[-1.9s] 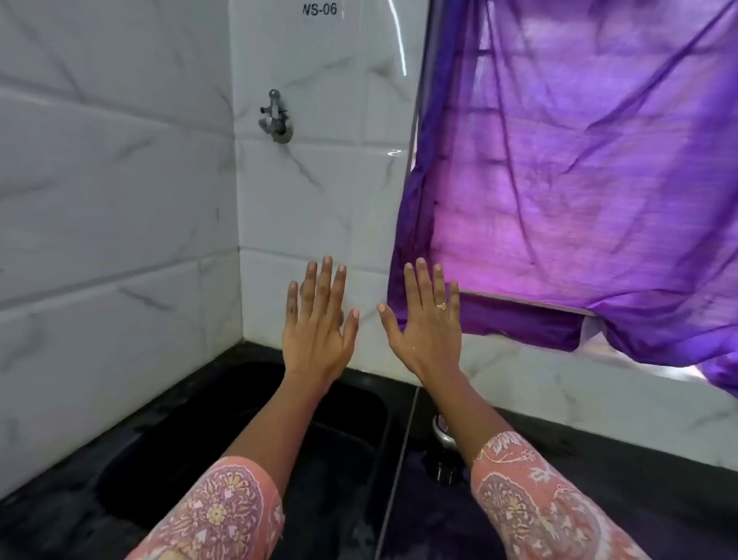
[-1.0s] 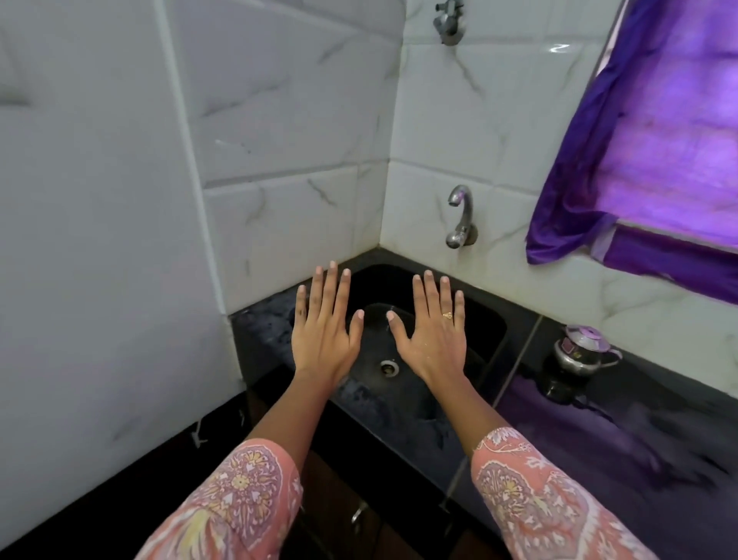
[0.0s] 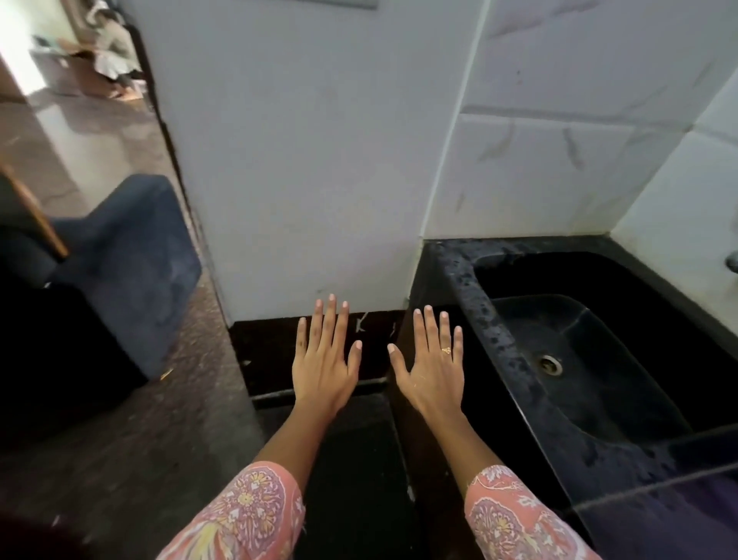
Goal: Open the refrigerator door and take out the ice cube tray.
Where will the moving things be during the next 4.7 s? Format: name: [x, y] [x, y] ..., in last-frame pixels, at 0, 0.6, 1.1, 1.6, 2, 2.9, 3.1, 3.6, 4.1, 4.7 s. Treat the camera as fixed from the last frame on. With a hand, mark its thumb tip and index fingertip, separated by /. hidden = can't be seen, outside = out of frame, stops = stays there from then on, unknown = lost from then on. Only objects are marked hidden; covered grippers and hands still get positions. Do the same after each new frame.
left hand: [355, 338]/[338, 303] [227, 450]/[190, 415] outside outside unknown
right hand: [393, 343]/[422, 312] [270, 436]/[286, 375] outside/[75, 507] outside unknown

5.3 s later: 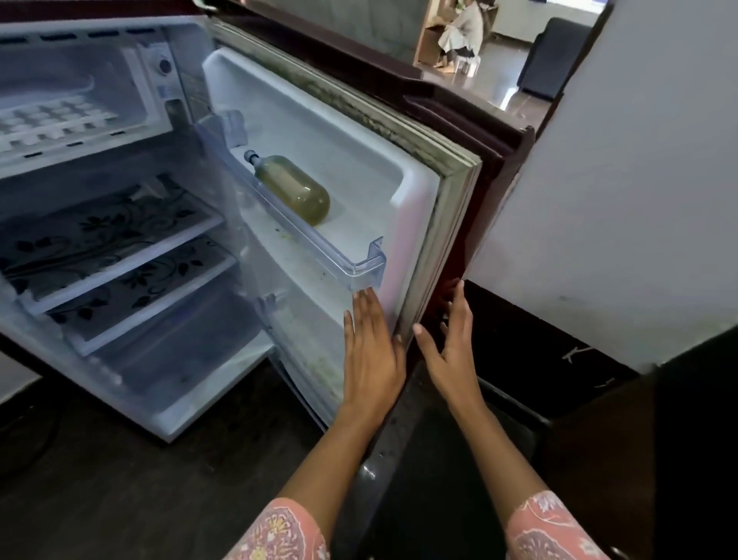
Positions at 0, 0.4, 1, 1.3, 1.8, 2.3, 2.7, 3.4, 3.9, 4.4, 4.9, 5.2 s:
maroon refrigerator door: [340, 231] [356, 226] [368, 218] stops
white ice cube tray: [48, 122] [48, 122] [48, 122] [48, 122] [48, 122] [48, 122] [48, 122] [27, 124] [65, 157] [136, 237] [225, 320] [296, 357]
left hand: [397, 329]/[364, 288] [416, 334]/[396, 280] [380, 329]/[353, 285] [292, 340]/[259, 306] [157, 291]/[114, 269] [67, 208]/[17, 186] [7, 142]/outside outside [19, 177]/outside [94, 270]/[11, 255] [188, 369]/[120, 346] [278, 421]/[213, 393]
right hand: [413, 318]/[460, 276] [446, 293]/[489, 254] [440, 312]/[449, 275] [314, 339]/[312, 301] [182, 279]/[182, 249] [103, 196]/[105, 170] [72, 121]/[79, 95] [77, 106]/[87, 92] [119, 138]/[126, 116] [199, 219]/[203, 195] [281, 309]/[296, 277] [353, 351]/[372, 312]

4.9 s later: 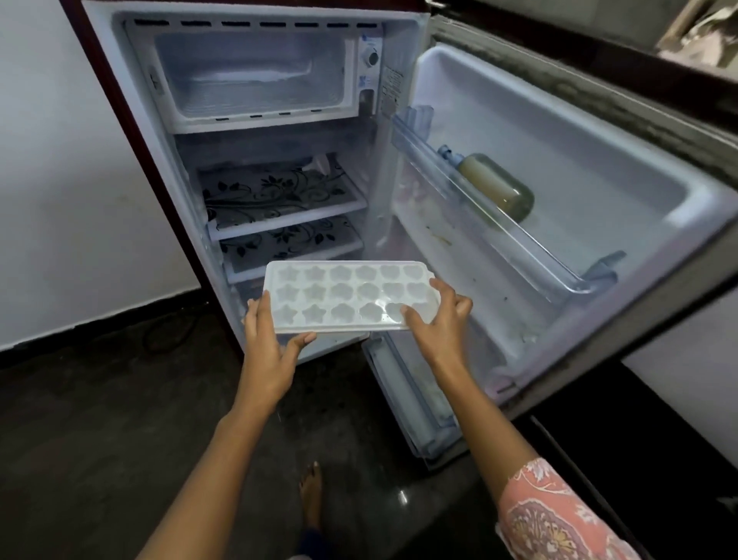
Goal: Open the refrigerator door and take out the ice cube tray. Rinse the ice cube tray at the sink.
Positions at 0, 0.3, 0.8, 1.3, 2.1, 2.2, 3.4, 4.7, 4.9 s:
white ice cube tray: [349, 296] [406, 361] [549, 465] outside outside outside hidden hidden hidden
left hand: [311, 326]/[268, 285] [371, 411]/[324, 358] [514, 516]/[468, 412] outside/[683, 462] outside outside unknown
right hand: [407, 304]/[430, 278] [467, 376]/[501, 343] [636, 514]/[690, 490] outside unknown

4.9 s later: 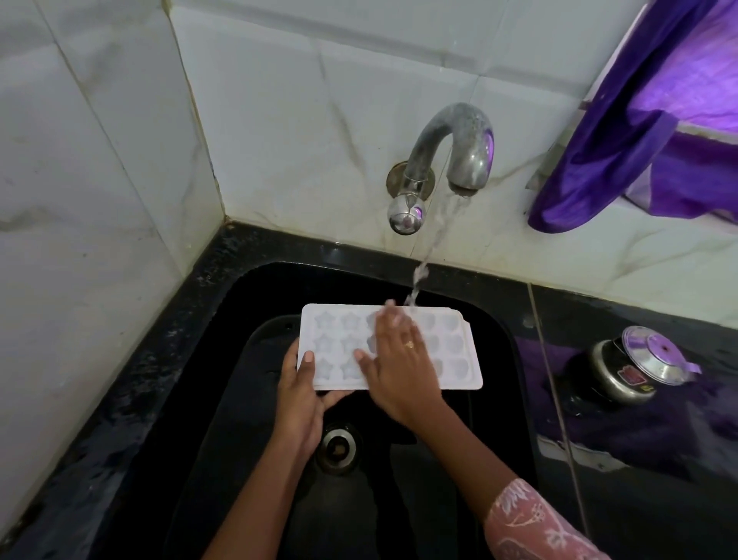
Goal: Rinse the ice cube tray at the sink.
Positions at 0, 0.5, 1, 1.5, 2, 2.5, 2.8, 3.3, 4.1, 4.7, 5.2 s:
white ice cube tray: [389, 348] [415, 332] [378, 335] [387, 347] [400, 345] [378, 340] [352, 341] [349, 367] [413, 376] [439, 337] [348, 319]
left hand: [312, 349]/[311, 331] [334, 338]/[342, 318] [302, 345]/[307, 325] [309, 341]/[328, 348] [335, 341]/[352, 342] [313, 344]/[329, 342] [266, 347]/[293, 346] [269, 366]/[281, 361] [336, 388]/[347, 360] [364, 347]/[372, 314] [275, 333]/[277, 304]
right hand: [356, 348]/[380, 305] [353, 328]/[358, 288] [425, 347]/[435, 312] [396, 338]/[387, 338] [345, 326]/[347, 300] [381, 349]/[379, 304] [414, 303]/[428, 281] [424, 361]/[421, 340] [491, 408]/[491, 366] [515, 368]/[523, 336] [422, 340]/[434, 308]

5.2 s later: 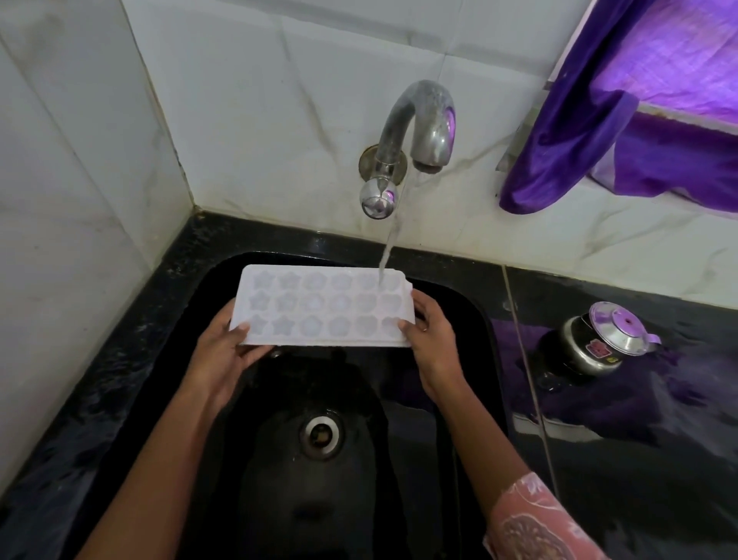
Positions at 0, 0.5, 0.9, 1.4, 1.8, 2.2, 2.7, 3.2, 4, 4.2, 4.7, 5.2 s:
white ice cube tray: [324, 306] [299, 331] [337, 342] [326, 339] [324, 338] [338, 337] [344, 335] [342, 341] [337, 339] [336, 337] [342, 338] [343, 338]
left hand: [250, 323]/[252, 293] [218, 330]/[225, 320] [256, 338]/[255, 323] [241, 335]/[240, 323] [239, 337]/[238, 325] [255, 335]/[254, 325] [265, 329]/[275, 318] [253, 318]/[269, 309] stops
right hand: [399, 323]/[410, 292] [380, 348]/[390, 313] [434, 326]/[442, 298] [370, 211]/[367, 179] [363, 202]/[368, 179] [389, 220]/[406, 185] [427, 331]/[427, 312] [426, 332]/[438, 309] [394, 330]/[401, 313] [394, 327]/[404, 316] [395, 322]/[403, 311] [409, 317]/[413, 308]

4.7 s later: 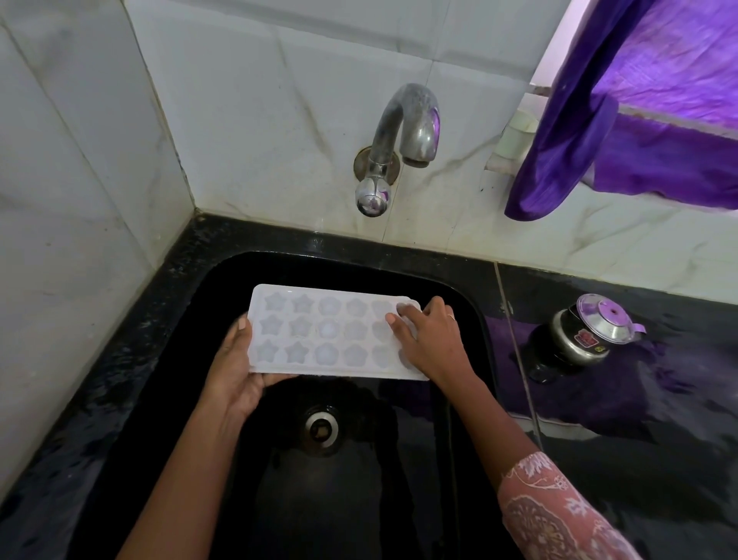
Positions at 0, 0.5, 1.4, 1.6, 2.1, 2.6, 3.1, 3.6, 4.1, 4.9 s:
white ice cube tray: [339, 331] [341, 331] [342, 331] [341, 331] [344, 331] [347, 330] [349, 329] stops
right hand: [390, 315]/[398, 305] [403, 309]/[407, 302] [378, 313]/[382, 305] [376, 313]/[379, 300] [382, 314]/[385, 307] [359, 311]/[358, 301] [361, 309]/[363, 301] [357, 311]/[357, 304] [347, 305]/[345, 292] [338, 306]/[343, 299]

